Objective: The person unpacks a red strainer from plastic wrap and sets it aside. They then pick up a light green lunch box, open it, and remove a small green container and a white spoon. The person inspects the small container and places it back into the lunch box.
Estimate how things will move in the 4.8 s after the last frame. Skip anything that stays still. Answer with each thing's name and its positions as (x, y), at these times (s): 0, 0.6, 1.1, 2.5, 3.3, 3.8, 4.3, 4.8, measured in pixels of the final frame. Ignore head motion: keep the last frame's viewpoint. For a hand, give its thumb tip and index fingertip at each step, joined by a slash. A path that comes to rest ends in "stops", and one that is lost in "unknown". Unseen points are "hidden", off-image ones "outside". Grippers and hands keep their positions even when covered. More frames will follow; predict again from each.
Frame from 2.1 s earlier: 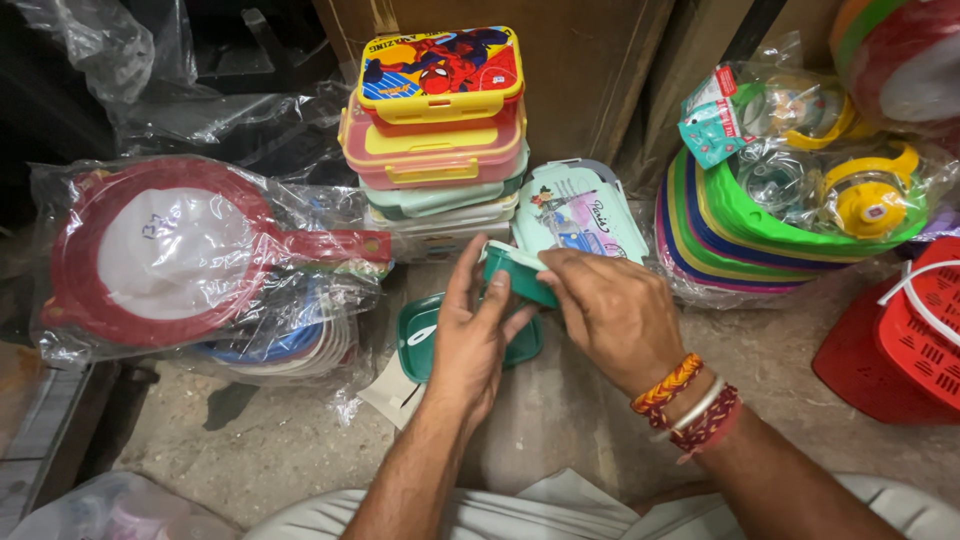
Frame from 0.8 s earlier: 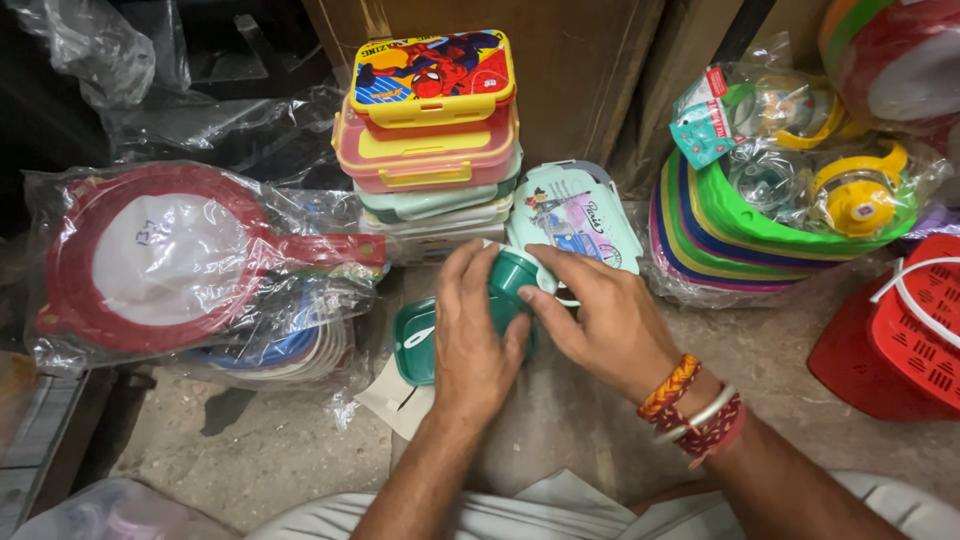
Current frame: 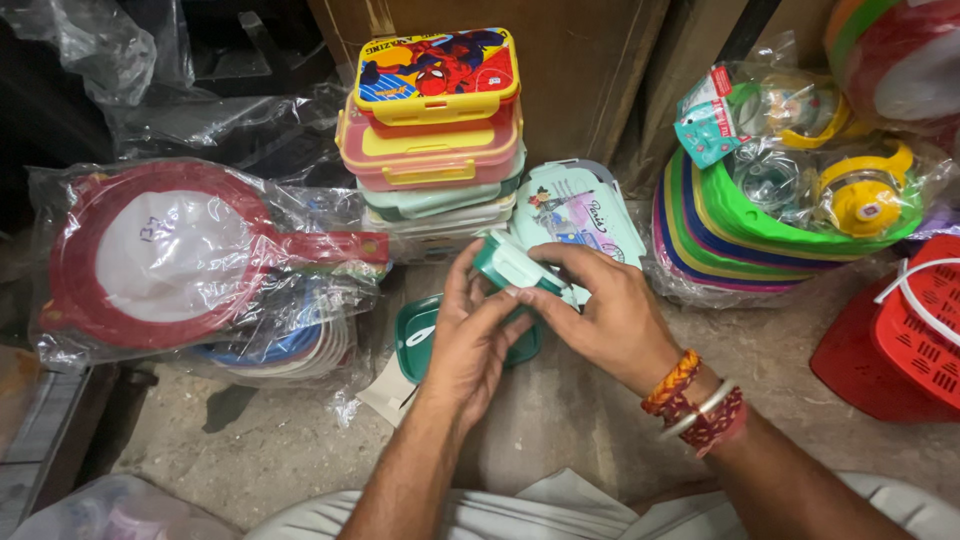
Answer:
small dark green container: (507, 272) (516, 282) (500, 283) (495, 274) (503, 281) (506, 275) (512, 287) (488, 293)
small mint green clip lid: (523, 266) (548, 253) (578, 259) (568, 239) stops
left hand: (514, 291)/(485, 238) (506, 297)/(490, 239) (462, 278)/(508, 273) (453, 257)/(503, 253) (446, 265)/(518, 265) (478, 268)/(501, 239) (466, 265)/(512, 245) (434, 252)/(509, 246)
right hand: (531, 296)/(536, 251) (576, 254)/(576, 240) (619, 264)/(627, 242) (514, 333)/(499, 311) (502, 337)/(492, 306) (502, 336)/(492, 309) (517, 343)/(499, 313) (536, 340)/(528, 311)

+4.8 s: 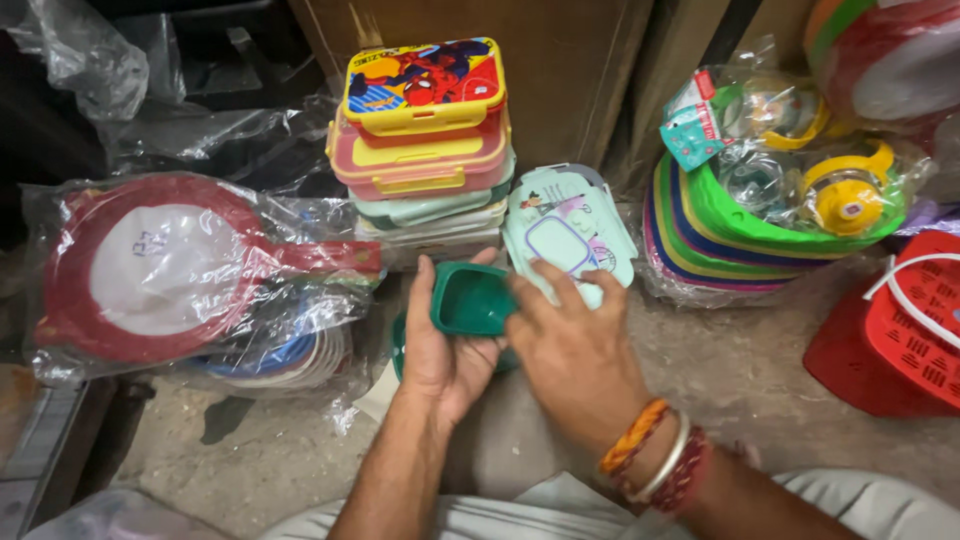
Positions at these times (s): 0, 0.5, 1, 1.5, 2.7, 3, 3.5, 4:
small dark green container: (474, 300) (474, 304) (470, 300) (469, 297) (491, 268) (509, 275) stops
left hand: (420, 261)/(494, 253) (421, 262)/(494, 259) (413, 269)/(486, 264) (401, 272)/(480, 263) (449, 268)/(472, 253) (486, 279)/(478, 257) (473, 276)/(471, 244) (497, 287)/(475, 248)
right hand: (520, 345)/(512, 317) (537, 341)/(500, 292) (490, 353)/(469, 323) (491, 353)/(477, 321) (536, 272)/(534, 240) (509, 296)/(525, 236) (539, 266)/(528, 231) (529, 271)/(534, 238)

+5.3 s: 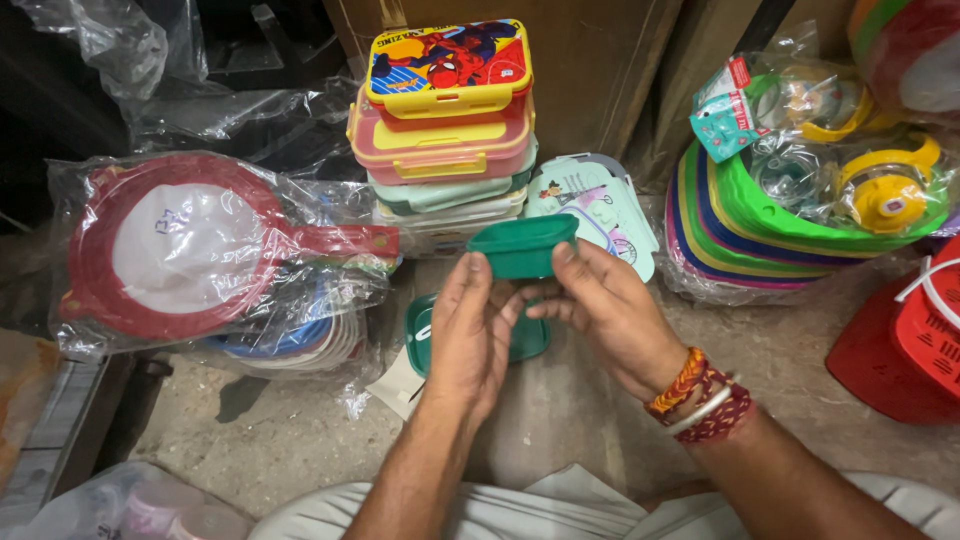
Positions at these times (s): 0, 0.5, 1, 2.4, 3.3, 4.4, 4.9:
small dark green container: (522, 247) (527, 250) (532, 260) (518, 273) (506, 266) (487, 273) (523, 259)
left hand: (475, 258)/(505, 245) (521, 280)/(501, 231) (549, 299)/(518, 224) (536, 295)/(501, 236) (552, 313)/(474, 225) (434, 240)/(496, 253) (518, 261)/(504, 238)
right hand: (563, 249)/(526, 253) (553, 269)/(550, 243) (553, 281)/(544, 264) (540, 268)/(522, 279) (543, 259)/(517, 275) (523, 310)/(519, 282) (581, 244)/(548, 247)

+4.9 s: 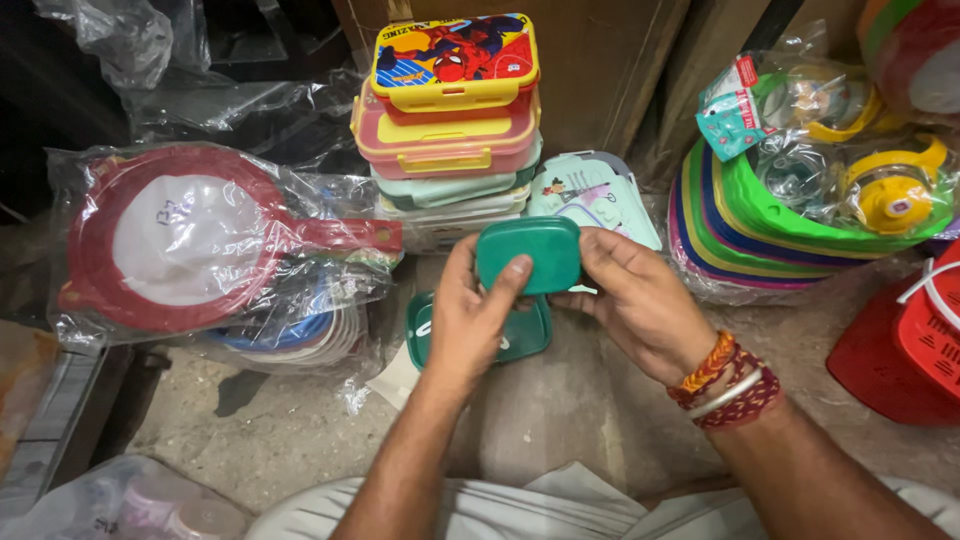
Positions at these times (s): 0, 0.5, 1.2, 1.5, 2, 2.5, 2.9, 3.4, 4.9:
small dark green container: (528, 255) (538, 265) (545, 249) (542, 250) (518, 257) (486, 266) (500, 266) (506, 272) (517, 274)
small mint green clip lid: (579, 220) (579, 220) (579, 220) (579, 220) (579, 220) (579, 220) (579, 220) (578, 254) (535, 259)
left hand: (523, 257)/(509, 234) (493, 253)/(513, 253) (510, 262)/(509, 226) (521, 269)/(503, 225) (515, 274)/(478, 224) (438, 249)/(492, 250) (465, 261)/(511, 249) (460, 255)/(515, 251) (495, 263)/(493, 224)
right hand: (586, 241)/(553, 244) (565, 258)/(563, 229) (544, 274)/(574, 192) (584, 243)/(573, 201) (561, 265)/(553, 233) (575, 258)/(569, 238) (570, 305)/(568, 246) (578, 296)/(576, 271) (572, 269)/(561, 246)

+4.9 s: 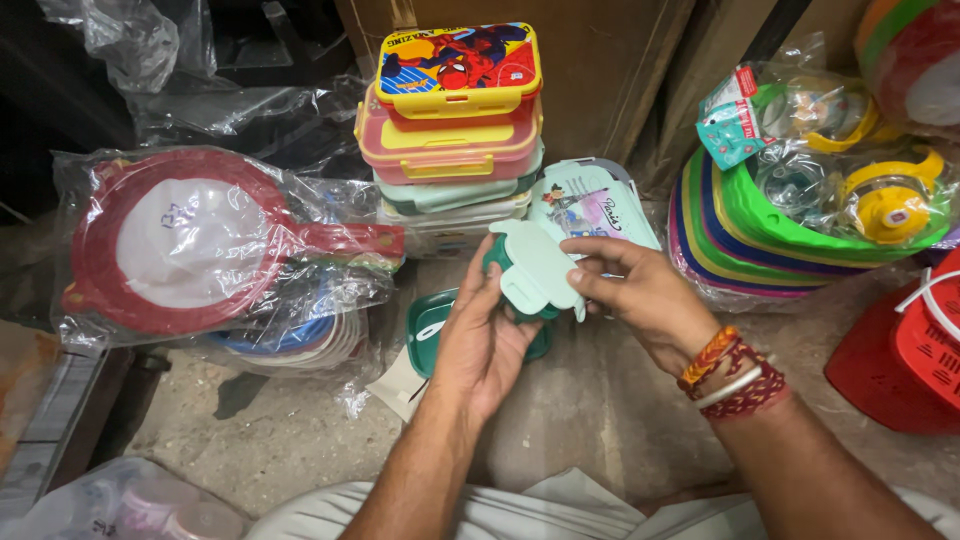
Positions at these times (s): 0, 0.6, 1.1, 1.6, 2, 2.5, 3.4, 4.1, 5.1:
small dark green container: (518, 280) (518, 278) (523, 276) (526, 272) (527, 273) (527, 275) (525, 282) (542, 293) (545, 291)
small mint green clip lid: (537, 266) (540, 267) (545, 268) (546, 265) (546, 267) (548, 267) (544, 273) (541, 283) (547, 287)
left hand: (497, 269)/(495, 230) (517, 280)/(499, 237) (521, 281)/(502, 238) (525, 278)/(505, 237) (528, 281)/(506, 238) (507, 270)/(510, 235) (492, 273)/(499, 230) (531, 294)/(522, 247) (532, 287)/(529, 247)
right hand: (573, 276)/(562, 252) (549, 294)/(545, 247) (556, 293)/(547, 249) (557, 302)/(550, 250) (556, 306)/(547, 255) (543, 309)/(548, 245) (518, 343)/(542, 240) (566, 285)/(549, 242) (563, 272)/(544, 246)

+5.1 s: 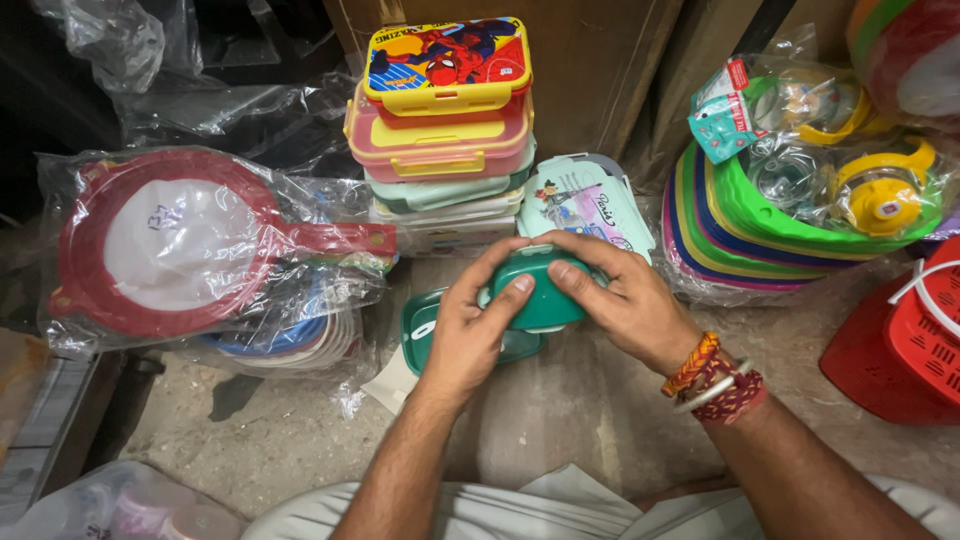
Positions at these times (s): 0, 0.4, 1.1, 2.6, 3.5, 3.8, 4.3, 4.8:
small dark green container: (540, 288) (538, 289) (530, 270) (519, 289) (533, 296) (534, 299) (532, 293) (593, 245)
small mint green clip lid: (540, 283) (538, 285) (522, 263) (521, 282) (530, 286) (532, 286) (533, 275) (594, 214)
left hand: (527, 284)/(524, 244) (526, 285)/(526, 250) (515, 281)/(495, 250) (519, 291)/(511, 243) (526, 295)/(519, 240) (528, 300)/(524, 243) (535, 300)/(510, 225) (459, 283)/(462, 279)
right hand: (558, 269)/(539, 243) (558, 272)/(536, 252) (548, 284)/(564, 210) (548, 290)/(531, 248) (546, 290)/(542, 238) (551, 290)/(539, 247) (553, 293)/(544, 235) (614, 258)/(608, 220)

